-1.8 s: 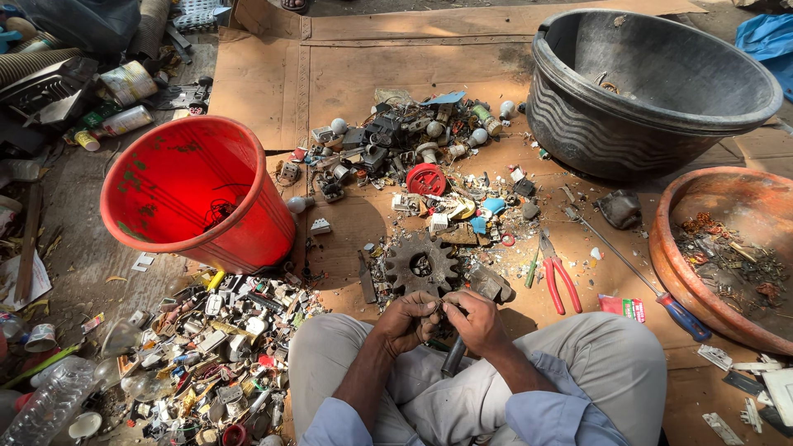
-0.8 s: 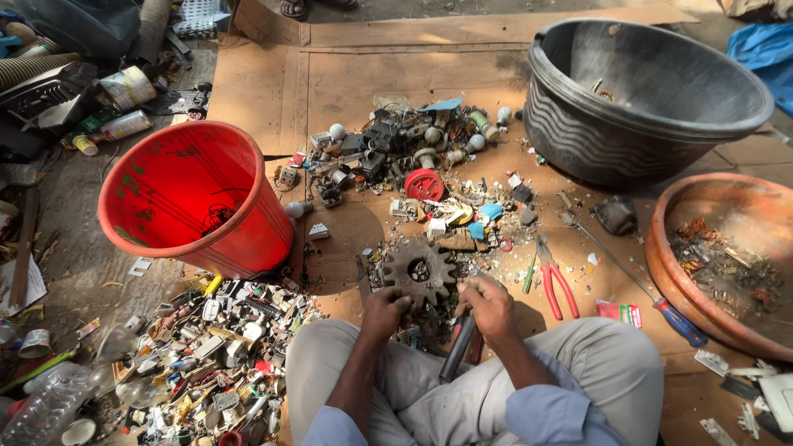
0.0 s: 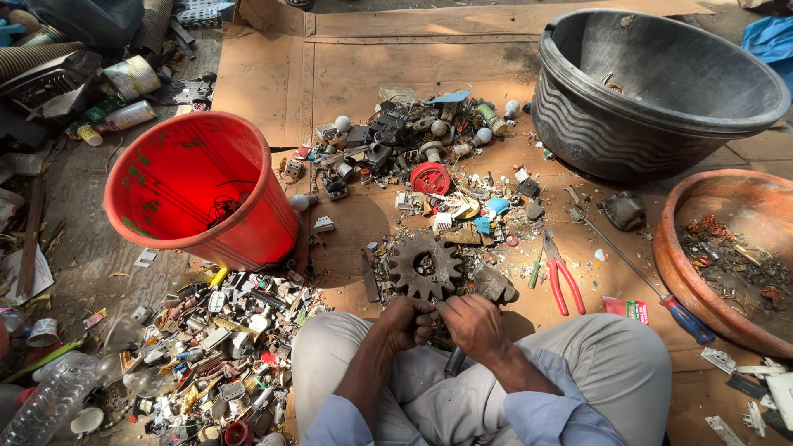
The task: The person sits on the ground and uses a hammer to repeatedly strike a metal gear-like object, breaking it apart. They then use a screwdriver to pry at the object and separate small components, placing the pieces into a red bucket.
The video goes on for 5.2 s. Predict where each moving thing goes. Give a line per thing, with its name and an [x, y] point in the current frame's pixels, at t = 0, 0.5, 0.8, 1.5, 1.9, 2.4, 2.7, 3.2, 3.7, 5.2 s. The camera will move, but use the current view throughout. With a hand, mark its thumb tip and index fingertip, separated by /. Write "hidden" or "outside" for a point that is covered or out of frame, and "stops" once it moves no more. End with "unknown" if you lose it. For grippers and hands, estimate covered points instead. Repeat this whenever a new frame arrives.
metal-handled hammer: [488, 294] [488, 294] [488, 294] [488, 294] [488, 294] [488, 294] [488, 294] [461, 282] [375, 218] [305, 164]
small dark electrical component: hidden hidden hidden hidden hidden [485, 209] [442, 265] [404, 264] [396, 262] [395, 265]
left hand: [432, 302]/[429, 312] [444, 301]/[446, 308] [439, 304]/[438, 312] [433, 277]/[430, 284] [432, 267]/[428, 274] [434, 261]/[432, 250] [437, 272]/[436, 258] [405, 273]/[403, 263] [402, 275]/[387, 251] [402, 279]/[386, 254]
right hand: [448, 313]/[444, 305] [452, 300]/[445, 298] [455, 312]/[447, 305] [705, 212]/[719, 201] [524, 197]/[515, 188] [494, 211]/[487, 211] [446, 278]/[441, 273] [467, 293]/[473, 296] [459, 276]/[465, 270] [436, 273]/[441, 263]

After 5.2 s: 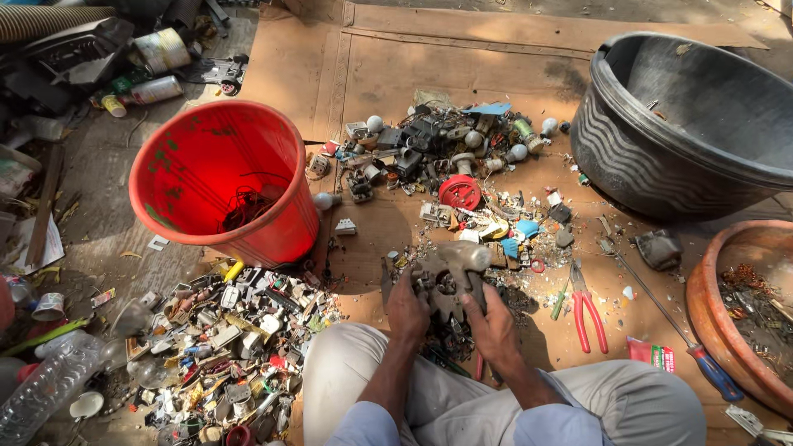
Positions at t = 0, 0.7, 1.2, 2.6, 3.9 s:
metal-handled hammer: [473, 280] [454, 298] [451, 300] [456, 293] [454, 305]
left hand: [424, 293]/[410, 266] [422, 299]/[414, 265] [421, 299]/[414, 269] [418, 298]/[414, 281] [426, 300]/[414, 283]
right hand: [466, 297]/[471, 285] [451, 315]/[464, 303] [451, 318]/[465, 322] [452, 310]/[464, 297] [455, 319]/[469, 302]

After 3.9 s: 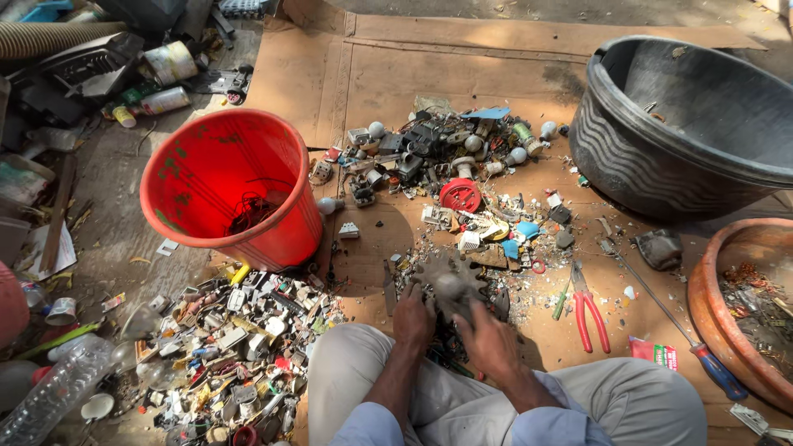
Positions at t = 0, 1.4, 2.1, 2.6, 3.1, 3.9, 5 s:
metal-handled hammer: [458, 304] [474, 305] [470, 300] stops
left hand: [430, 299]/[418, 282] [433, 296]/[425, 290] [443, 293]/[433, 267] [419, 270]/[415, 259] [421, 268]/[419, 260] [408, 283]/[416, 280] [418, 258]/[419, 254]
right hand: [459, 318]/[473, 301] [474, 303]/[474, 295] [567, 276]/[556, 275] [507, 216]/[510, 207] [528, 221]/[519, 216] [477, 288]/[466, 281] [527, 223]/[523, 222]

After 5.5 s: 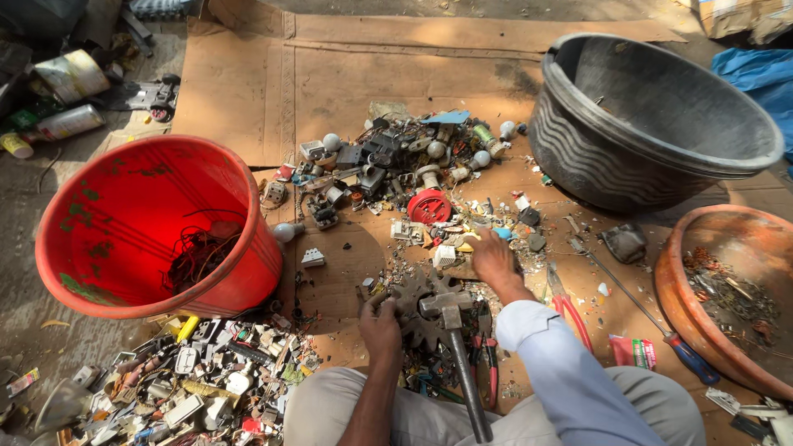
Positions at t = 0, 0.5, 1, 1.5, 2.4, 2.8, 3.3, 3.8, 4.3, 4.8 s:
metal-handled hammer: [455, 334] [455, 334] [455, 334] [455, 334] [455, 334] [455, 334] [455, 334] [455, 334] [451, 339] [435, 335]
yellow plastic electrical fitting: [467, 243] [481, 247] [429, 318] [425, 354] [407, 364] [426, 351] [427, 348] [415, 333] [389, 315] [397, 316]
left hand: [391, 300]/[388, 295] [394, 299]/[395, 294] [423, 328]/[433, 305] [414, 335]/[428, 331] [384, 321]/[399, 316] [415, 335]/[427, 339] [416, 339]/[431, 335] [414, 335]/[414, 333] [395, 325]/[386, 321] [391, 323]/[389, 318]
right hand: [482, 252]/[469, 238] [497, 248]/[491, 242] [448, 326]/[436, 322] [429, 370]/[429, 356] [427, 386]/[424, 372] [423, 367]/[430, 356] [430, 371]/[436, 365] [427, 342]/[429, 325] [447, 350]/[445, 350] [443, 365]/[451, 335]

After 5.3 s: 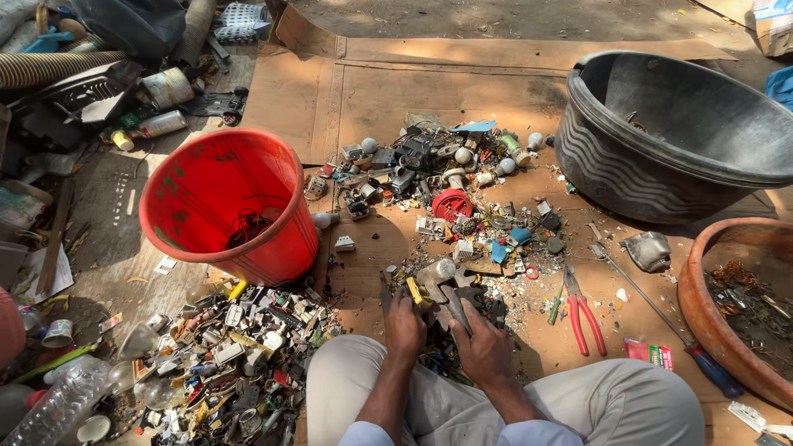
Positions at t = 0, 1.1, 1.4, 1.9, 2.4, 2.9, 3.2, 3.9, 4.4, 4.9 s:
metal-handled hammer: [451, 297] [467, 303] [449, 294] [454, 303] [452, 305] [453, 304] [452, 301] [445, 296] [443, 289] [432, 288]
yellow plastic electrical fitting: [415, 292] [418, 291] [422, 291] [422, 289] [411, 284] [409, 284] [404, 281] stops
left hand: [413, 309]/[414, 302] [415, 309]/[415, 301] [415, 306]/[416, 302] [409, 288]/[414, 294] [410, 300]/[401, 283] [407, 300]/[401, 285] [406, 298]/[398, 283] stops
right hand: [453, 321]/[465, 301] [464, 324]/[470, 313] [454, 322]/[465, 295] [459, 329]/[469, 302] [451, 330]/[461, 304] [451, 331]/[465, 307] [448, 330]/[462, 307] [442, 325]/[455, 302] [442, 315]/[453, 290] [439, 316]/[446, 289]

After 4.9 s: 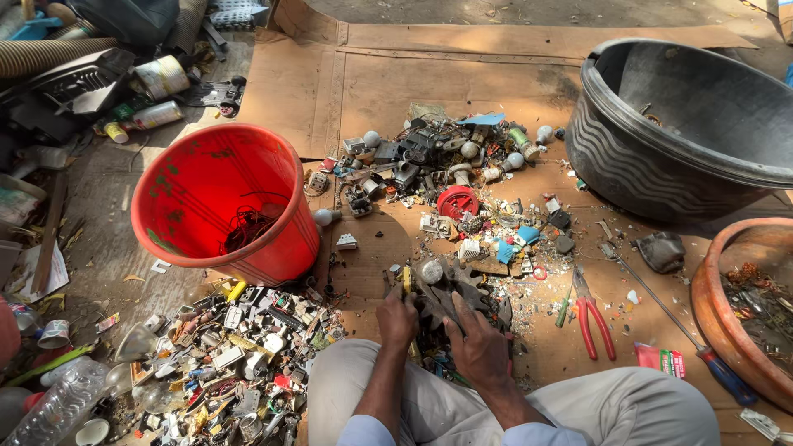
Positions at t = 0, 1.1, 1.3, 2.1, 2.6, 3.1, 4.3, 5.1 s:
metal-handled hammer: [442, 296] [475, 296] [455, 304] [494, 285] [509, 292] [486, 322] [474, 336] [485, 327]
yellow plastic electrical fitting: [406, 280] [428, 279] [422, 279] [426, 279] [422, 286] [408, 288] [346, 324] [271, 386]
left hand: [411, 295]/[406, 288] [426, 296]/[423, 292] [421, 296]/[421, 293] [416, 302]/[418, 294] [415, 299]/[413, 294] [404, 293]/[402, 288] [335, 305]/[340, 303] [472, 367]/[469, 345]
right hand: [448, 322]/[456, 294] [475, 327]/[488, 303] [461, 327]/[469, 298] [485, 321]/[502, 299] [495, 325]/[509, 309] [468, 331]/[474, 337] [467, 372]/[447, 361] [481, 352]/[464, 344]

